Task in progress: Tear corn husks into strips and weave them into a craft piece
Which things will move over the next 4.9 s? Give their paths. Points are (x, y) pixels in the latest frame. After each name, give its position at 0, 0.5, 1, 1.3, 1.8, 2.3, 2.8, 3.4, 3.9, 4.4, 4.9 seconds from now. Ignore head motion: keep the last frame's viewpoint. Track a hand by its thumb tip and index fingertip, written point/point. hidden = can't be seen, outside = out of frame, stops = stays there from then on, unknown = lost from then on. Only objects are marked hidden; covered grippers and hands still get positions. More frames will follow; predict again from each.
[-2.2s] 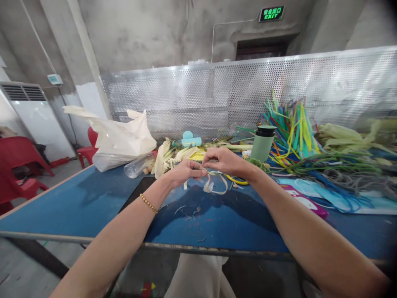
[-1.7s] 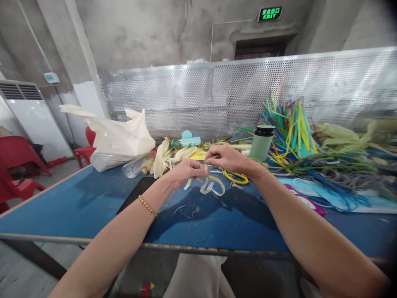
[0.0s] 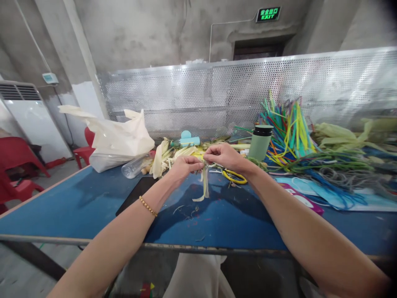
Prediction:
pale woven corn husk strips: (204, 168) (205, 168) (206, 169) (205, 167) (201, 163) (198, 161) (197, 161) (192, 158) (196, 158) (199, 158) (200, 159)
left hand: (206, 166)/(203, 169) (205, 165)/(202, 167) (206, 168)/(204, 169) (205, 164)/(202, 165) (201, 160)/(199, 161) (199, 158)/(196, 158) (197, 157)/(195, 156) (193, 155)/(193, 157) (201, 158)/(201, 157) (202, 161)/(202, 162) (202, 161)/(202, 161)
right hand: (204, 159)/(206, 162) (202, 157)/(205, 162) (204, 160)/(207, 163) (204, 156)/(205, 156) (202, 156)/(207, 163) (204, 151)/(209, 159) (197, 160)/(203, 164) (190, 160)/(195, 166) (200, 148)/(201, 156) (200, 156)/(201, 159) (200, 155)/(204, 158)

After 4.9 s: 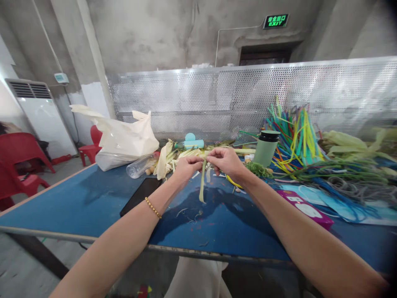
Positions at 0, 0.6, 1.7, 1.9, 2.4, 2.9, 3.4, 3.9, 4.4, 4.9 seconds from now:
pale woven corn husk strips: (205, 162) (204, 161) (203, 161) (203, 161) (203, 165) (204, 166) (206, 166) (210, 169) (203, 169) (201, 162)
left hand: (207, 165)/(208, 165) (206, 159)/(203, 159) (205, 158)/(200, 158) (205, 158)/(198, 161) (207, 160)/(202, 162) (207, 163)/(204, 163) (208, 165)/(205, 164) (212, 172)/(209, 172) (204, 163)/(202, 163) (201, 161)/(201, 162)
right hand: (205, 159)/(209, 161) (206, 156)/(209, 159) (204, 158)/(208, 161) (203, 158)/(208, 160) (203, 159)/(208, 161) (203, 158)/(208, 161) (205, 154)/(209, 160) (218, 151)/(220, 155) (216, 154)/(218, 162) (206, 157)/(206, 162)

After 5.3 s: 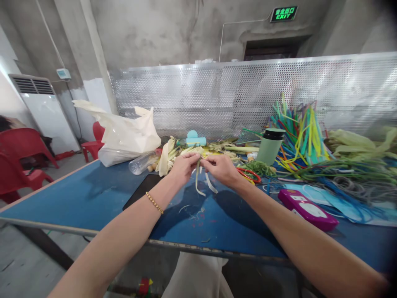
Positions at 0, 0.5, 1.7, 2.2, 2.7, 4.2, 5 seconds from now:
pale woven corn husk strips: (200, 162) (200, 161) (207, 163) (209, 166) (211, 170) (206, 166) (202, 164)
left hand: (203, 156)/(199, 157) (204, 155)/(199, 156) (210, 164)/(209, 163) (212, 164)/(210, 165) (218, 173)/(211, 174) (211, 163)/(210, 170) (206, 160)/(202, 164)
right hand: (201, 163)/(206, 172) (198, 161)/(205, 165) (207, 154)/(209, 163) (211, 152)/(217, 154) (210, 152)/(215, 153) (206, 156)/(210, 157) (205, 161)/(209, 164)

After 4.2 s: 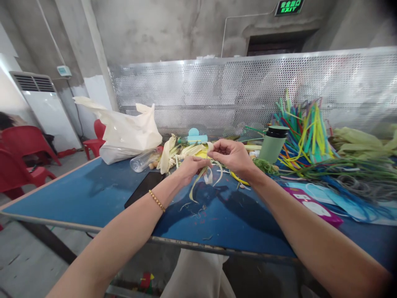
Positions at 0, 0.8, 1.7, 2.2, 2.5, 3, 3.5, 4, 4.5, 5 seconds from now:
left hand: (213, 161)/(212, 168) (208, 158)/(204, 162) (206, 161)/(205, 164) (205, 161)/(203, 164) (203, 160)/(201, 158) (204, 163)/(203, 162) (212, 167)/(209, 166) (214, 167)/(210, 163) (212, 168)/(208, 168) (217, 162)/(214, 162)
right hand: (209, 154)/(213, 155) (208, 158)/(211, 162) (213, 157)/(213, 159) (222, 151)/(226, 157) (207, 162)/(211, 164) (216, 152)/(210, 151) (227, 158)/(213, 146) (219, 144)/(221, 151) (214, 144)/(216, 152) (216, 142)/(216, 146)

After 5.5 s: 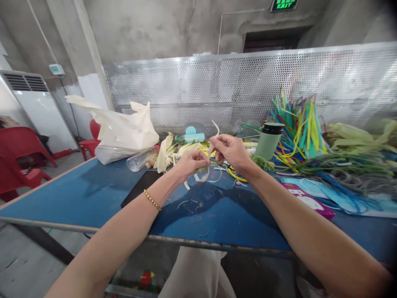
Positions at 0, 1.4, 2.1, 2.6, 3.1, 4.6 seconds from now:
left hand: (213, 163)/(206, 162) (207, 155)/(201, 160) (206, 159)/(200, 164) (205, 161)/(202, 163) (210, 158)/(204, 160) (210, 163)/(202, 167)
right hand: (210, 142)/(210, 145) (203, 155)/(206, 158) (204, 155)/(209, 161) (203, 161)/(209, 163) (207, 158)/(209, 158) (205, 149)/(208, 150)

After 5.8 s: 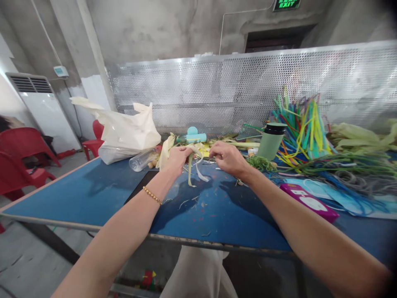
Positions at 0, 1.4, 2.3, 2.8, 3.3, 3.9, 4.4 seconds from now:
pale woven corn husk strips: (195, 156) (203, 154) (206, 154) (207, 157) (204, 156) stops
left hand: (197, 148)/(195, 154) (205, 148)/(203, 152) (207, 152)/(205, 152) (210, 153)/(208, 152) (204, 155)/(201, 153) (205, 156)/(201, 155) (203, 153)/(198, 153)
right hand: (216, 158)/(208, 161) (205, 148)/(206, 153) (205, 150)/(211, 154) (206, 150)/(213, 154) (206, 156)/(205, 158) (205, 156)/(203, 159) (204, 159)/(208, 161)

